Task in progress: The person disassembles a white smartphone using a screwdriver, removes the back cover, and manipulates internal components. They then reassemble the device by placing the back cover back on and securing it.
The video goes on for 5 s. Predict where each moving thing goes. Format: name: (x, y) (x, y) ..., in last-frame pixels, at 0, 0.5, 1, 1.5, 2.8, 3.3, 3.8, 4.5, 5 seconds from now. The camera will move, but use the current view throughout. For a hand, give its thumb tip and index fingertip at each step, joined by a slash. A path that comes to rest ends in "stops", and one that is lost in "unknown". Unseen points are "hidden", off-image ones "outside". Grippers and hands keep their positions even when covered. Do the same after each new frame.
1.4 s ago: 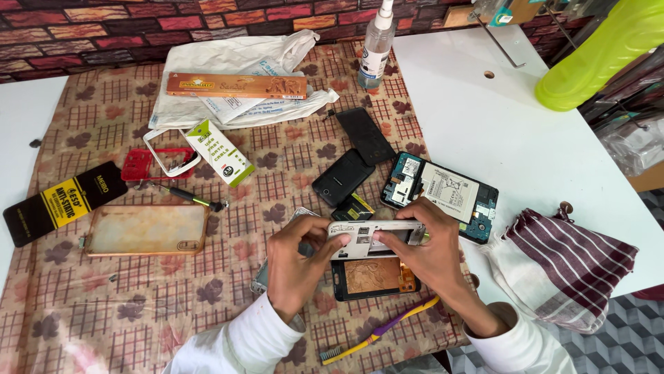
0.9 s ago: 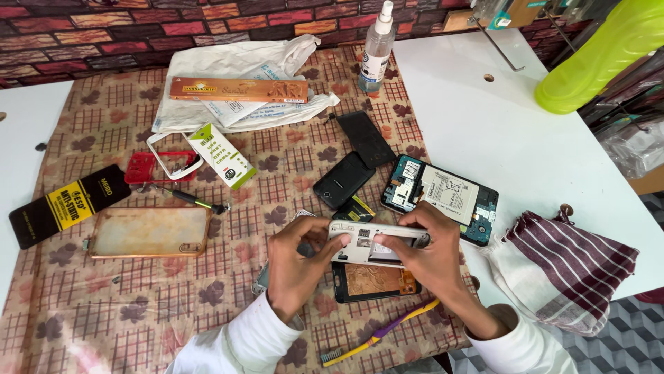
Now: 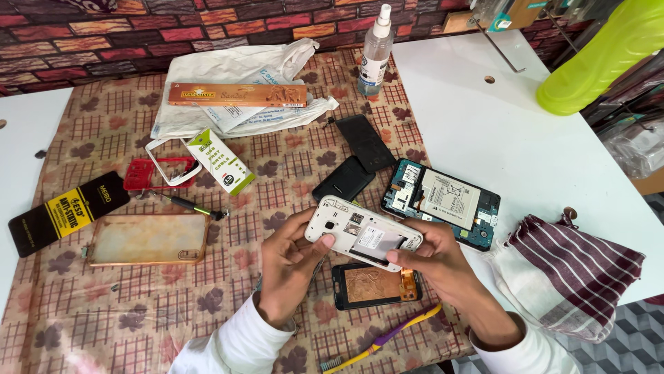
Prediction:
left hand: (330, 238)/(324, 210) (325, 235)/(320, 207) (323, 237)/(318, 208) (320, 237)/(320, 212) (315, 241)/(328, 221) (300, 236)/(328, 226) (306, 234)/(334, 235) stops
right hand: (393, 256)/(387, 236) (394, 270)/(387, 244) (398, 276)/(388, 250) (398, 261)/(390, 241) (402, 259)/(391, 227) (403, 257)/(392, 227) (409, 254)/(398, 224) (407, 255)/(397, 227) (405, 255)/(398, 230)

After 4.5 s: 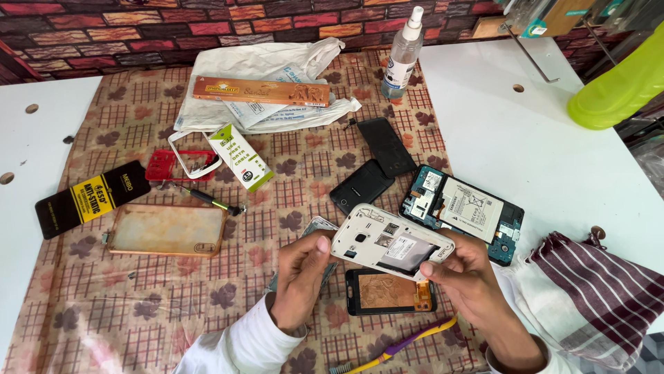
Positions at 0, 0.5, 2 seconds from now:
white smartphone with open back: (392, 242) (392, 242) (390, 225)
left hand: (323, 240)/(350, 247) (321, 237)/(347, 244) (359, 253)/(366, 249)
right hand: (424, 268)/(415, 237) (422, 267)/(416, 240) (420, 254)/(420, 231)

